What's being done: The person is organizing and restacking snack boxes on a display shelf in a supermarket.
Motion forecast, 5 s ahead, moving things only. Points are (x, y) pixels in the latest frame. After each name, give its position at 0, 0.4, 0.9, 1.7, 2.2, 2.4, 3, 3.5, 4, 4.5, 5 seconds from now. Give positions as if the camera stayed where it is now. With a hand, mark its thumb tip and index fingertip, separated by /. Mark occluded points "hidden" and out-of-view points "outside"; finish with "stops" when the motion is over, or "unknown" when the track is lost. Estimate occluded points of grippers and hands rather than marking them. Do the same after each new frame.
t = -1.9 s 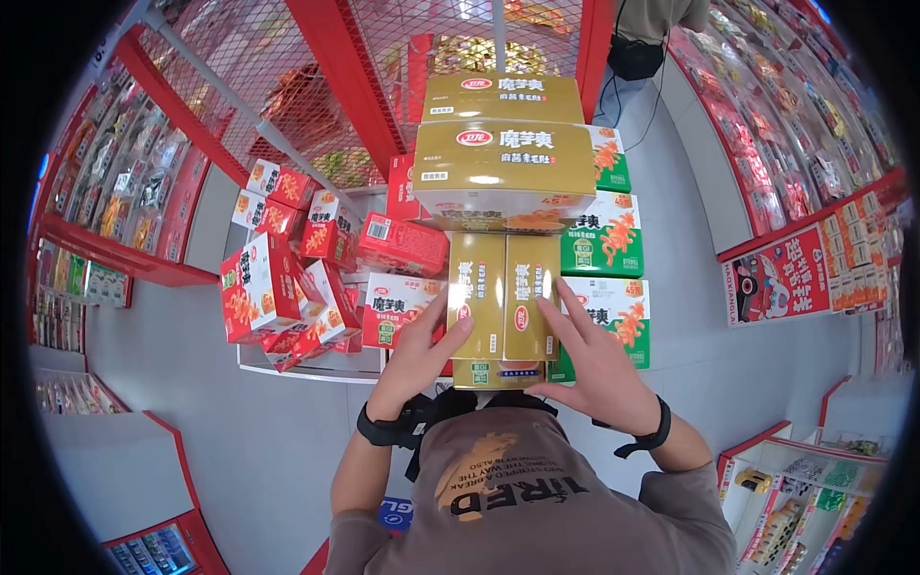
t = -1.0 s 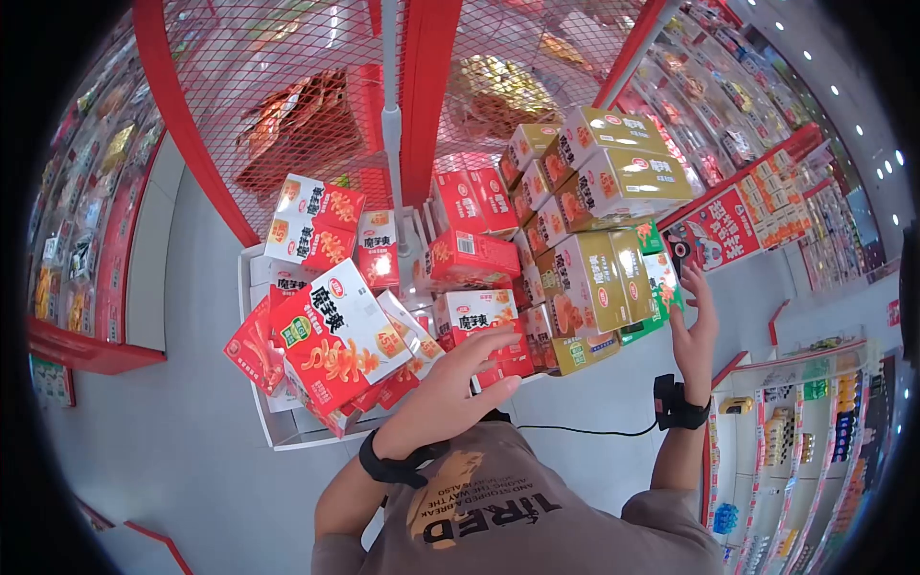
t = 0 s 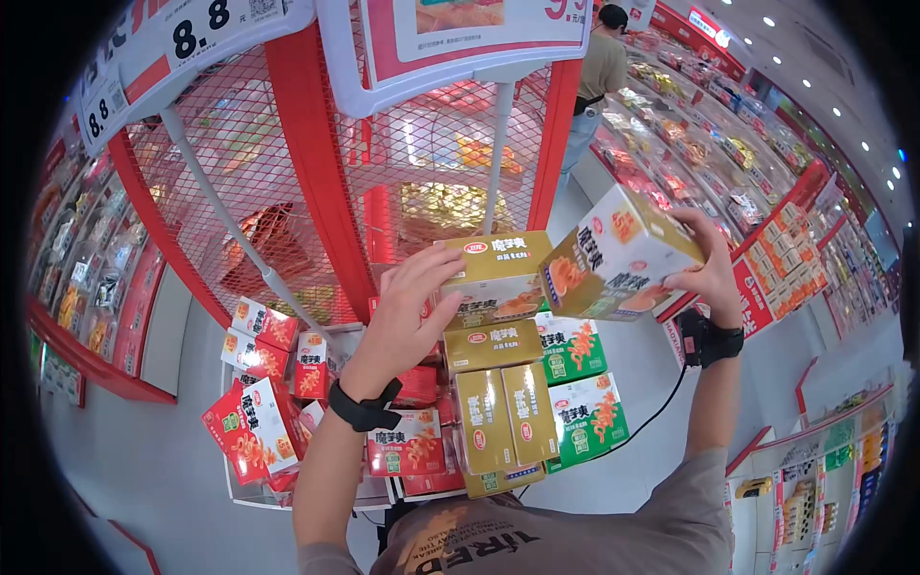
gold snack box: (618, 259) (621, 168) (470, 211) stops
red snack box: (414, 385) (414, 385) (414, 385) (414, 385) (414, 385) (414, 385) (414, 385) (414, 385) (392, 380) (352, 397) (364, 480)
left hand: (457, 298)/(461, 262) (459, 315)/(451, 255) (468, 313)/(429, 236) (480, 313)/(428, 236) (447, 347)/(402, 283) (463, 421)/(436, 388) (490, 438)/(470, 411) (247, 459)/(234, 432) (252, 448)/(227, 410) (245, 499)/(234, 464) (338, 495)/(317, 452)
right hand: (656, 286)/(665, 216) (655, 192)/(657, 149) (504, 228)/(491, 179) (512, 208)/(507, 173) (558, 225)/(558, 188) (581, 360)/(577, 318) (553, 460)/(540, 404) (452, 509)/(444, 479) (382, 399)/(378, 356) (375, 430)/(369, 387) (410, 504)/(443, 452)

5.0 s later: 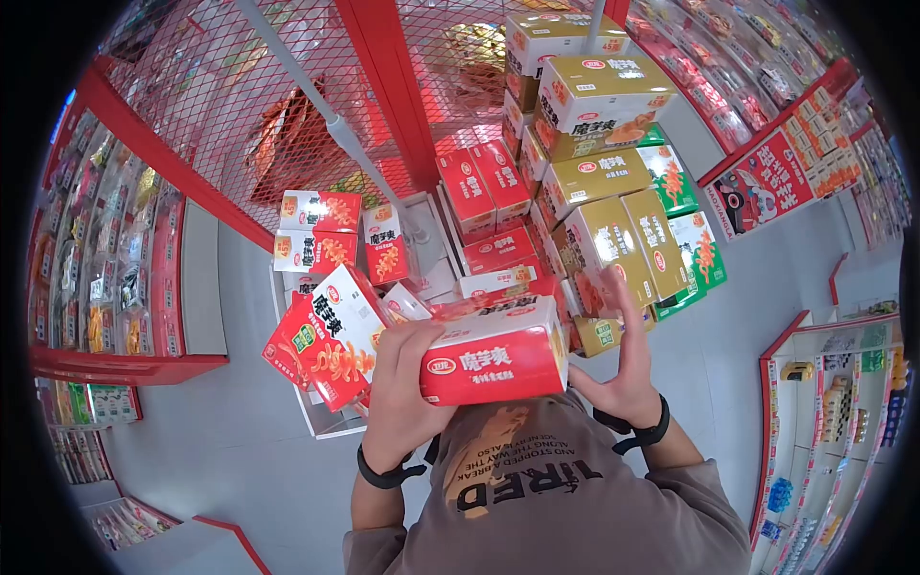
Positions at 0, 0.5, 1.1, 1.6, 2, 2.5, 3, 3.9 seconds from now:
red snack box: (493, 355) (494, 359) (486, 248) (495, 246) (493, 244) (502, 238) stops
red snack box: (502, 282) (502, 282) (502, 282) (496, 312) (493, 314) (491, 315) (495, 310) (514, 339)
left hand: (466, 382)/(440, 330) (475, 374)/(470, 323) (492, 336)/(456, 293) (491, 330)/(471, 286) (483, 314)/(460, 278) (491, 301)/(465, 268) (505, 304)/(471, 264) (499, 372)/(485, 283)
right hand: (561, 367)/(606, 286) (544, 367)/(516, 311) (512, 255)/(497, 221) (510, 247)/(507, 221) (503, 238)/(504, 214) (505, 272)/(500, 236) (508, 280)/(504, 239) (535, 356)/(533, 294)

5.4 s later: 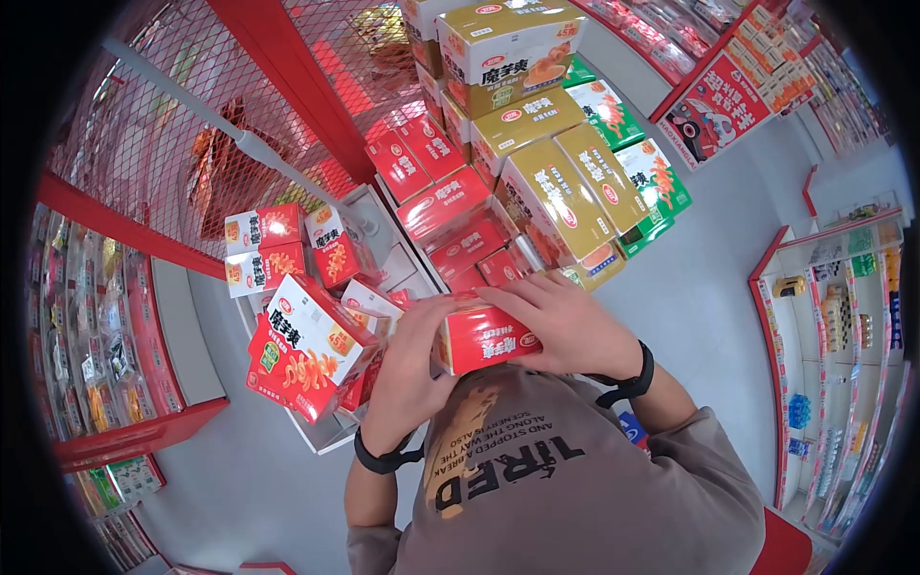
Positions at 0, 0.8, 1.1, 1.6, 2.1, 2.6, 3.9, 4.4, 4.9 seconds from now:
red snack box: (489, 336) (491, 267) (478, 258) (467, 238) (464, 230) stops
left hand: (468, 355)/(451, 300) (505, 320)/(470, 246) (471, 297)/(465, 238) (461, 267)/(455, 216) (467, 251)/(454, 207) (470, 255)/(458, 208) (472, 251)/(459, 203) (469, 257)/(460, 205) (460, 259)/(458, 211)
right hand: (514, 354)/(496, 290) (508, 320)/(500, 271) (509, 318)/(495, 284) (510, 325)/(499, 303) (512, 329)/(500, 309) (528, 323)/(516, 303) (473, 299)/(495, 240) (491, 227)/(471, 240) (464, 226)/(453, 238)

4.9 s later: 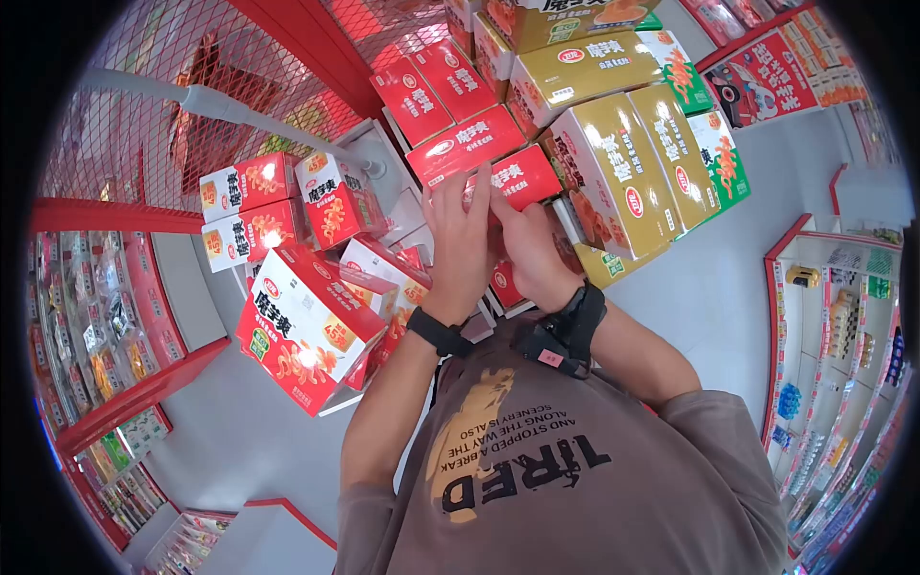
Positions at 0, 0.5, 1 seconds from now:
right hand: (493, 186)/(477, 196) (492, 191)/(480, 197) (634, 328)/(621, 300)

